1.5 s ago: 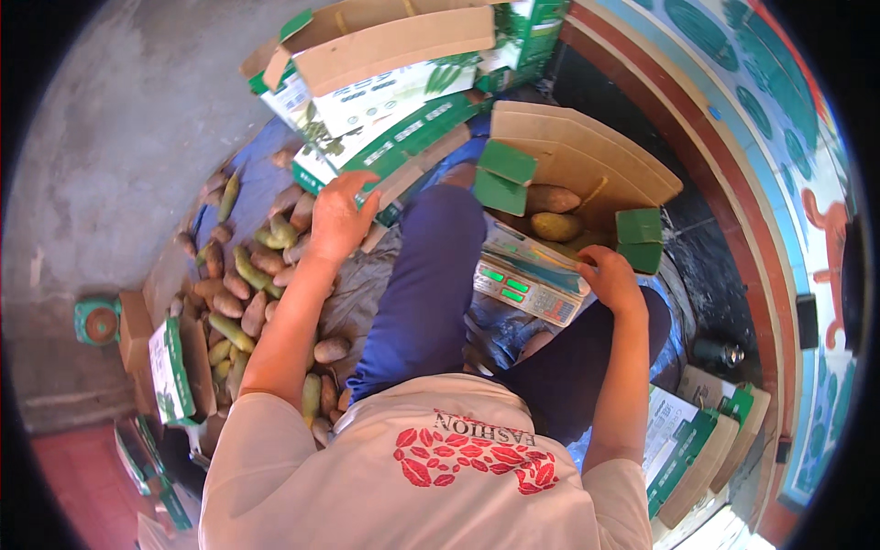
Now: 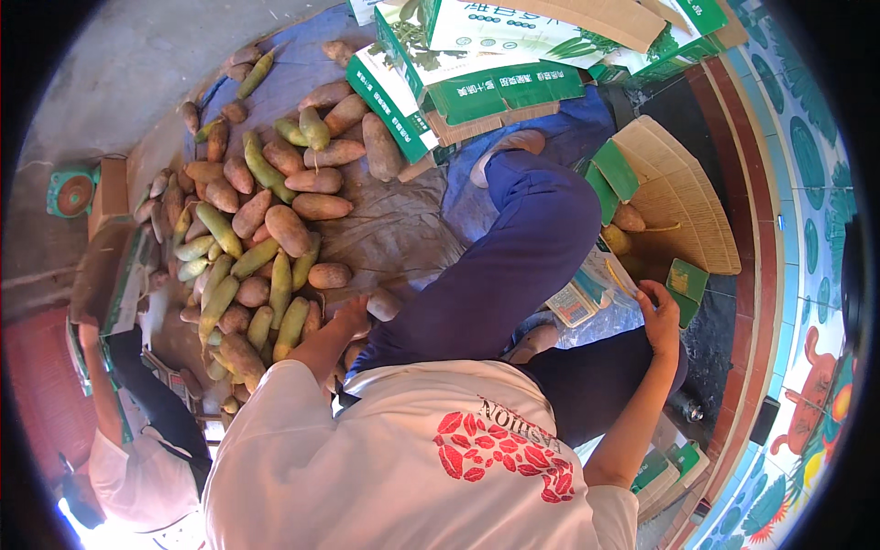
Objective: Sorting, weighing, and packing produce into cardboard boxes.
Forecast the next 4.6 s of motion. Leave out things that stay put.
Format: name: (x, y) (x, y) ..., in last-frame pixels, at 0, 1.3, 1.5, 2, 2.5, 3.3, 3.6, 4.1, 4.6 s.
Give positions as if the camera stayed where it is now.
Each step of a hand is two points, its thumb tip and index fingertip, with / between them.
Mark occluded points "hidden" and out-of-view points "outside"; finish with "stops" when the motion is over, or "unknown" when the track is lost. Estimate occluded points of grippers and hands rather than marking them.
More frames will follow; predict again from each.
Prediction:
long brown tuber-shaped produce: (382, 305) (381, 315) (385, 305) (369, 262) (413, 95) (639, 245) (625, 268) stops
left hand: (371, 326)/(368, 298) (376, 334)/(383, 306) (377, 331)/(384, 307) (375, 282)/(366, 245) (393, 127)/(370, 84) (632, 256)/(643, 214) (628, 245)/(644, 219) (516, 125)/(518, 108) (337, 85)/(330, 84)
right hand: (642, 294)/(646, 284) (643, 298)/(646, 288) (640, 295)/(643, 284) (634, 287)/(640, 280) (641, 275)/(641, 281) (663, 276)/(662, 278) (664, 279)/(664, 279) (657, 277)/(658, 277) (666, 280)/(667, 276)

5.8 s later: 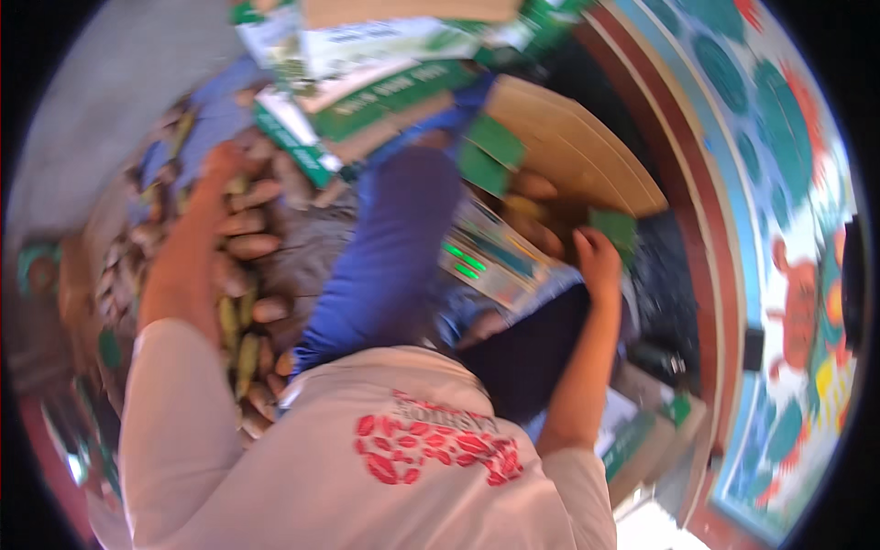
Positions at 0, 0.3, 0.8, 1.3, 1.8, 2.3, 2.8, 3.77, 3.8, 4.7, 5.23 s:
green and white cardboard box: (550, 186) (537, 193) (544, 197) (551, 188) (560, 194) (553, 189) (566, 196) (558, 189) (557, 186) (545, 193) (544, 196)
short brown tuber-shaped produce: (271, 309) (271, 309) (271, 309) (274, 303) (276, 297) (278, 308) (282, 309) (289, 279) (288, 277) (455, 119) (534, 188)
left hand: (250, 155)/(237, 156) (232, 163)/(230, 157) (306, 267)/(303, 264) (292, 298)/(289, 299) (292, 315)/(283, 309) (303, 323)/(290, 305) (295, 322)/(290, 297) (307, 283)/(287, 263) (307, 281)/(288, 260) (473, 138)/(456, 92) (507, 151)/(511, 116)

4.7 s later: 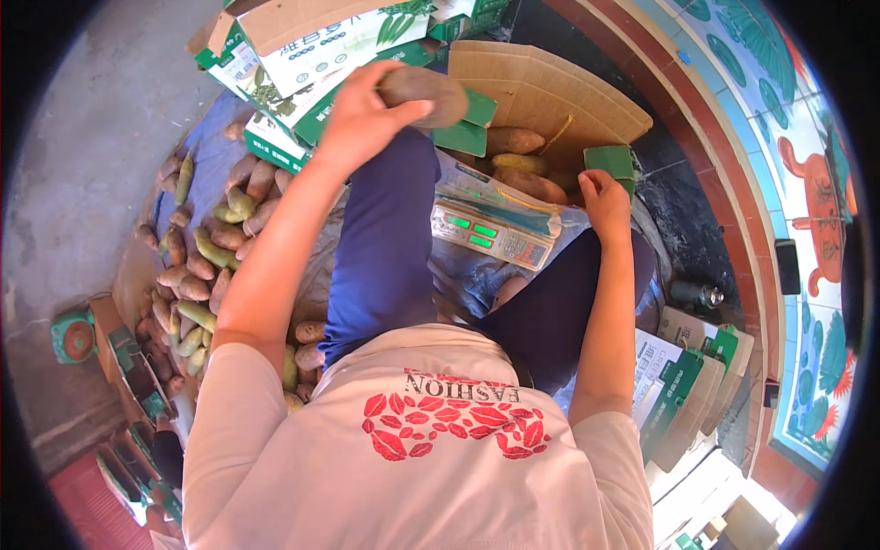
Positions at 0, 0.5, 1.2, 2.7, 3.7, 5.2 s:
short brown tuber-shaped produce: (424, 96) (526, 143) stops
left hand: (433, 106)/(408, 70) (473, 110)/(468, 77) (360, 106)/(353, 88) (386, 100)/(360, 63) (401, 103)/(386, 68) (427, 165)/(444, 152)
right hand: (585, 177)/(588, 177) (578, 181)/(580, 182) (568, 181)/(571, 182) (564, 184)/(569, 184) (576, 139)/(576, 134) (582, 97)/(589, 93)

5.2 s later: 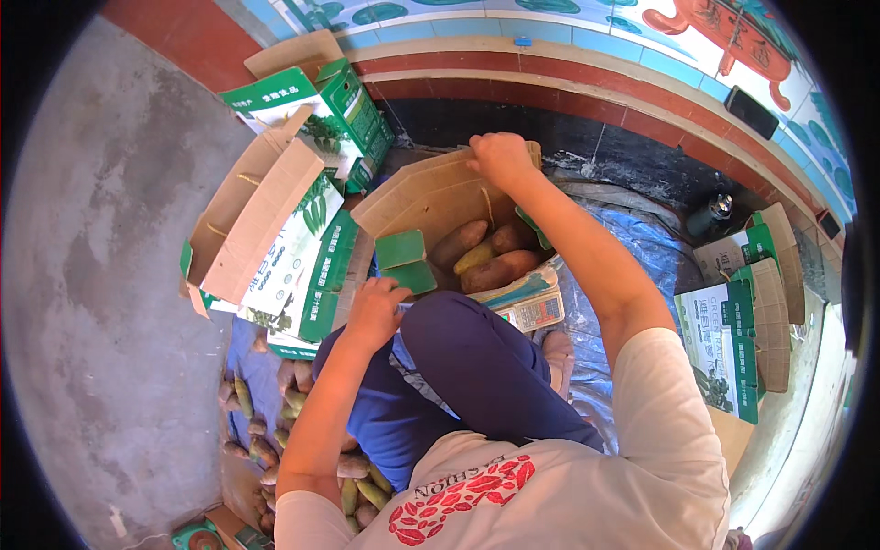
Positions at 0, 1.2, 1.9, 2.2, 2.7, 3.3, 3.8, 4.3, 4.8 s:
green and white cardboard box: (467, 234) (641, 294) (680, 413) stops
green and white cardboard box: (729, 344) (729, 344) (729, 344) (740, 317) (691, 275) (453, 229) (451, 254) (440, 250) (434, 259)
left hand: (405, 314)/(411, 296) (566, 299)/(563, 300) (595, 319)/(610, 302) (458, 265)/(461, 243) (388, 267)/(387, 257) (363, 259)/(353, 247) (357, 265)/(346, 253) (363, 272)/(354, 257) (299, 300)/(293, 285)
right hand: (479, 162)/(482, 154) (722, 285)/(727, 289) (749, 381)/(760, 376) (733, 346)/(740, 334) (722, 282)/(723, 269) (500, 244)/(494, 241) (507, 278)/(501, 279) (476, 300)/(469, 270) (487, 311)/(475, 278)

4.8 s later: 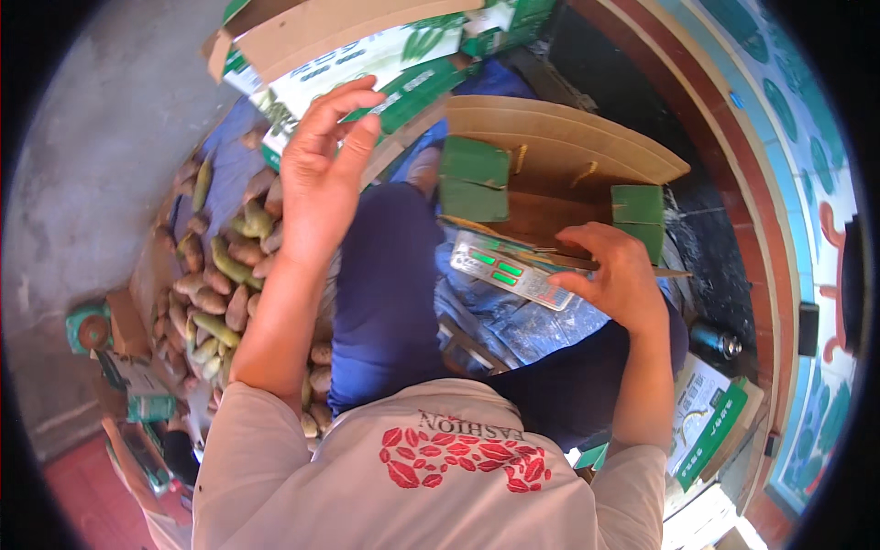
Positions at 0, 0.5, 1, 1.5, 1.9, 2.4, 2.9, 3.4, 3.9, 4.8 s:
green and white cardboard box: (553, 192) (524, 199) (515, 195) (510, 185) (508, 182) (514, 185) (548, 200) (574, 213) (586, 195) (602, 215)
long green oblong produce: hidden (352, 341) (352, 341) (352, 341) (358, 347) (367, 345) (345, 323) (329, 281) (307, 210) (562, 159)
left hand: (375, 121)/(382, 98) (331, 296)/(328, 294) (363, 369)/(350, 351) (368, 357)/(368, 327) (373, 351)/(373, 329) (384, 357)/(384, 347) (358, 330)/(350, 321) (344, 305)/(332, 298) (306, 220)/(294, 220) (489, 162)/(466, 142)
right hand: (561, 284)/(573, 242) (579, 262)/(586, 241) (585, 249)/(588, 229) (587, 250)/(589, 230) (588, 248)/(591, 231) (580, 247)/(584, 226) (579, 255)/(585, 237) (596, 261)/(601, 241) (580, 247)/(587, 233) (628, 261)/(626, 261)

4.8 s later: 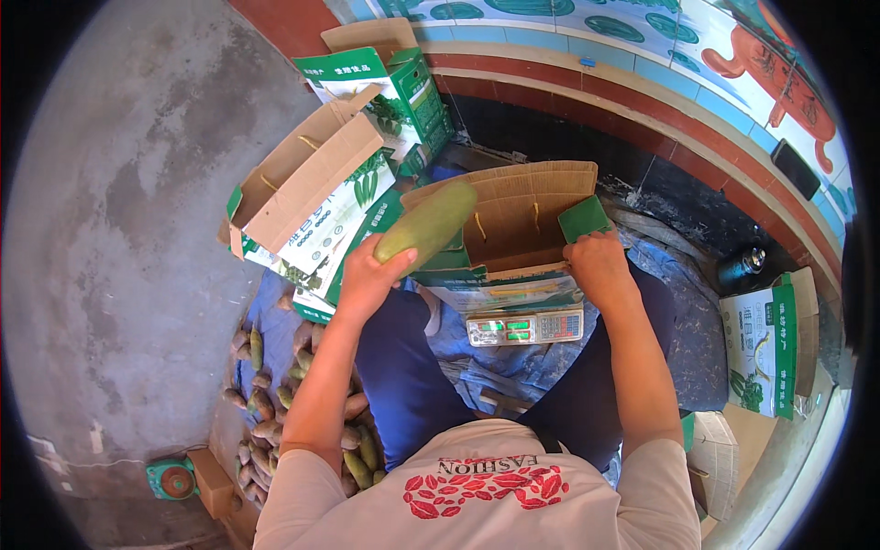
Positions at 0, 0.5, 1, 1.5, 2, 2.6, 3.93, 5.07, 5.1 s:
green and white cardboard box: (506, 241) (506, 236) (507, 234) (501, 242) (508, 245) (512, 239) (529, 238) (511, 236) (510, 235)
long green oblong produce: (426, 225) (499, 242) (505, 261) hidden hidden (521, 263) hidden hidden hidden
brown tuber-shaped produce: hidden hidden hidden hidden hidden hidden (419, 450) (345, 369) (338, 360)
left hand: (415, 251)/(404, 246) (494, 259)/(471, 236) (502, 251)/(487, 246) (473, 305)/(464, 279) (458, 279)/(453, 273) (459, 290)/(455, 280) (430, 468)/(418, 448) (354, 368)/(325, 360) (343, 357)/(312, 349)
right hand: (580, 261)/(579, 262) (578, 262)/(575, 264) (576, 263)/(573, 264) (584, 261)/(582, 262) (594, 266)/(593, 264) (597, 263)/(595, 261) (581, 256)/(586, 231) (566, 263)/(574, 246) (565, 263)/(573, 247)

